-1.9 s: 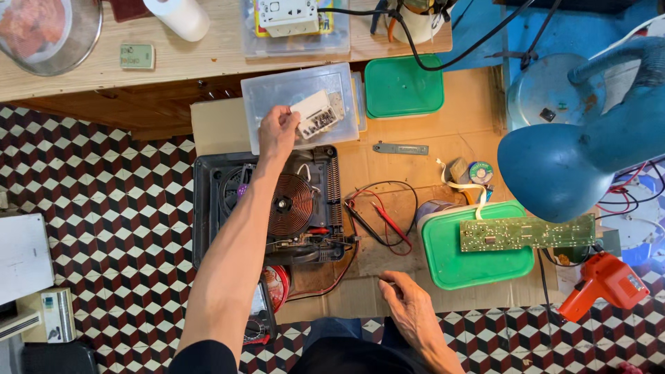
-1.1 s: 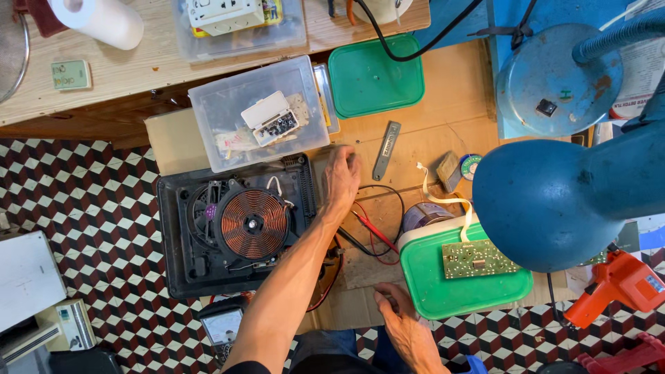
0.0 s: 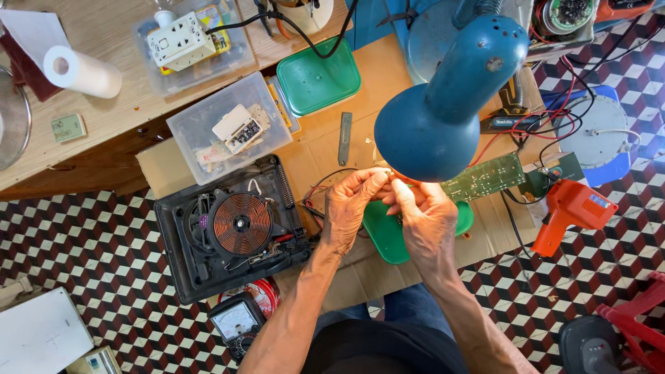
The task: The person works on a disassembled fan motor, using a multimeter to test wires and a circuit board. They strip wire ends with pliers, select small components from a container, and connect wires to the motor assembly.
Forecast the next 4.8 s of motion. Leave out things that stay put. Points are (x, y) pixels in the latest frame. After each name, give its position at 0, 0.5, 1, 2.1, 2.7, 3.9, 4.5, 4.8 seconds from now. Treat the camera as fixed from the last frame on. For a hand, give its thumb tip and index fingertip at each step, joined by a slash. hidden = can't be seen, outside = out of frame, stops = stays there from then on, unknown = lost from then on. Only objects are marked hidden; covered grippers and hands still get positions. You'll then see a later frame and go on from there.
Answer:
left hand: (378, 177)/(387, 174) (392, 181)/(394, 171) (395, 179)/(396, 172) (358, 182)/(364, 178) (320, 154)/(321, 153) (310, 157)/(309, 151) (272, 133)/(271, 130) (267, 134)/(264, 135)
right hand: (398, 182)/(395, 173) (406, 179)/(403, 170) (408, 176)/(403, 172) (394, 196)/(390, 185) (334, 248)/(334, 238) (339, 250)/(341, 241) (329, 249)/(331, 239) (325, 247)/(328, 238)

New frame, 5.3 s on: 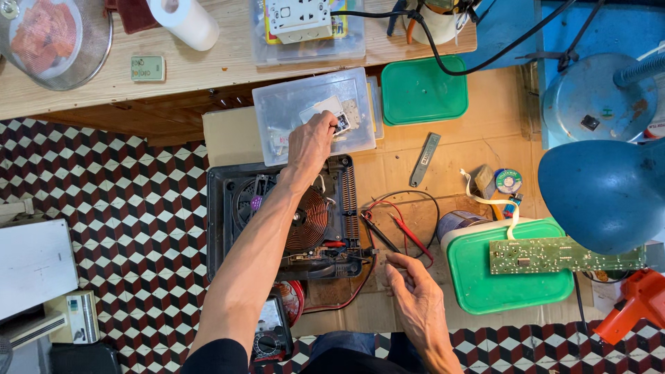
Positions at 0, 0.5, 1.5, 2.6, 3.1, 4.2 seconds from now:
tiny black electronic component: hidden hidden hidden hidden (514, 252) (535, 221)
left hand: (333, 128)/(331, 124) (341, 124)/(337, 123) (328, 120)/(328, 118) (324, 116)/(324, 115) (478, 227)/(478, 224) (532, 231)/(530, 223)
right hand: (389, 271)/(390, 259) (389, 271)/(389, 259) (387, 273)/(387, 261) (386, 274)/(385, 263) (529, 267)/(514, 253) (546, 229)/(535, 223)

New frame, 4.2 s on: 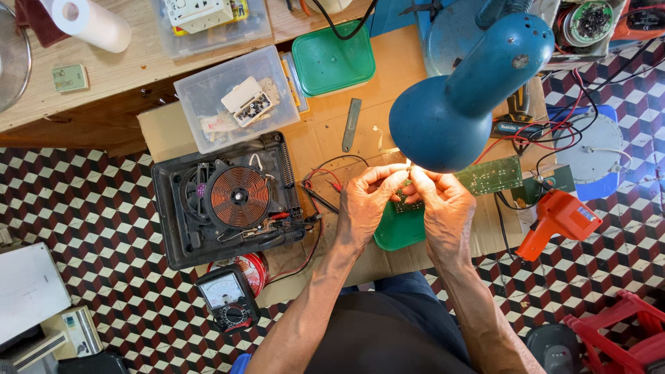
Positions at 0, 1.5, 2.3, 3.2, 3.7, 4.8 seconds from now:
tiny black electronic component: (409, 168) (420, 183) (407, 166) (400, 162) (397, 161) (385, 178)
left hand: (402, 177)/(406, 171) (329, 124)/(324, 118) (389, 170)/(395, 159) (389, 169)/(384, 143) (387, 169)/(378, 145) (335, 96)/(333, 92)
right hand: (417, 173)/(412, 171) (426, 184)/(424, 180) (415, 168)/(409, 165) (406, 167)/(399, 163) (401, 166)/(396, 161) (391, 182)/(386, 177)

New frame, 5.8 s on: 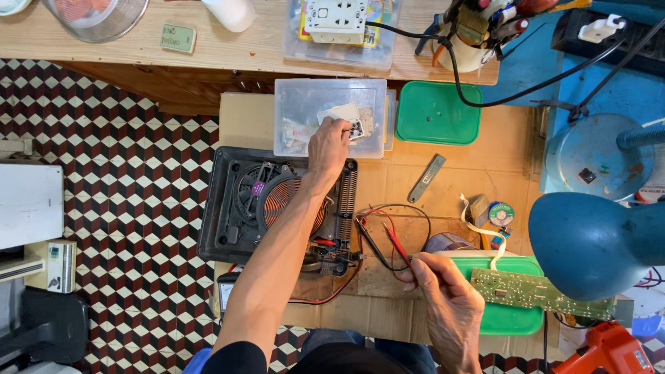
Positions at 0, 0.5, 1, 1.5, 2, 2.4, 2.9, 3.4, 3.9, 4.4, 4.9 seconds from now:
tiny black electronic component: (414, 258) (414, 250) (417, 254) (425, 260) (440, 267) (484, 316) (513, 349) outside outside outside outside
left hand: (348, 132)/(346, 126) (351, 129)/(350, 123) (354, 127)/(350, 123) (348, 120)/(345, 118) (367, 166)/(368, 160) (374, 192)/(375, 192) (379, 242)/(378, 242) (416, 275)/(414, 271) (431, 363)/(422, 350) outside outside
right hand: (420, 266)/(413, 258) (423, 260)/(417, 251) (424, 264)/(419, 255) (434, 272)/(429, 262) (449, 275)/(438, 266) (497, 327)/(488, 313) (525, 361)/(517, 350) outside outside outside outside

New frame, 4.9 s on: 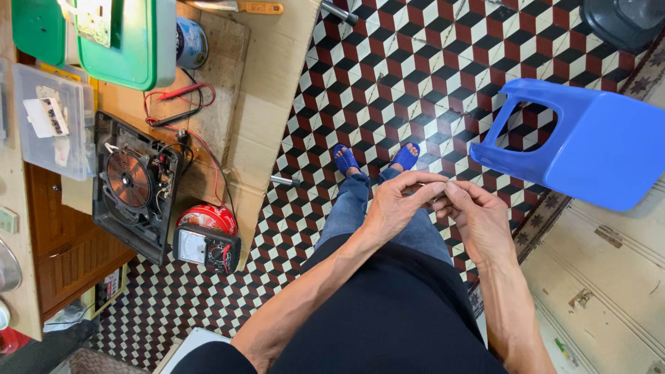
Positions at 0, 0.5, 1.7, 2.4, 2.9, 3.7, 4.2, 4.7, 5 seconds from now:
tiny black electronic component: (448, 183) (370, 151) (322, 189) (296, 288) (242, 354) (88, 270) outside outside outside
left hand: (437, 187)/(444, 179) (361, 157)/(364, 147) (316, 197)/(317, 186) (292, 301)/(292, 287) (236, 364)/(241, 351) (81, 285)/(84, 273) outside outside outside
right hand: (453, 189)/(442, 186) (380, 156)/(371, 157) (331, 184)/(322, 190) (305, 286)/(298, 290) (246, 362)/(242, 360) (98, 262)/(106, 266) outside outside outside

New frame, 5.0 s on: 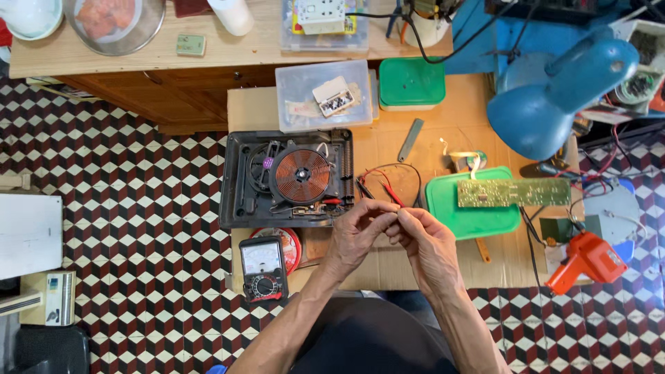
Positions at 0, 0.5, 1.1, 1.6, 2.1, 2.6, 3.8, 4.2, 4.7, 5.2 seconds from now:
small white hinged component box: (334, 97) (334, 97) (334, 97) (334, 97) (339, 92) (339, 88) (359, 71) stops
tiny black electronic component: (400, 210) (402, 182) (411, 169) (412, 167) (412, 169) (418, 175) (477, 151) (479, 148) (482, 147) hidden
left hand: (391, 217)/(393, 210) (358, 134)/(355, 128) (337, 102)/(335, 99) (337, 103)/(338, 96) (331, 102)/(336, 99) (326, 101)/(335, 94) (463, 150)/(470, 146) (465, 149)/(468, 147) (474, 146)/(473, 143) (490, 145)/(488, 144)
right hand: (407, 214)/(395, 213) (412, 182)/(403, 186) (419, 167)/(410, 173) (420, 166)/(413, 171) (421, 169)/(412, 175) (426, 175)/(417, 180) (488, 154)/(479, 152) (487, 153)/(478, 151) (492, 151)/(483, 149) (502, 153)/(496, 153)

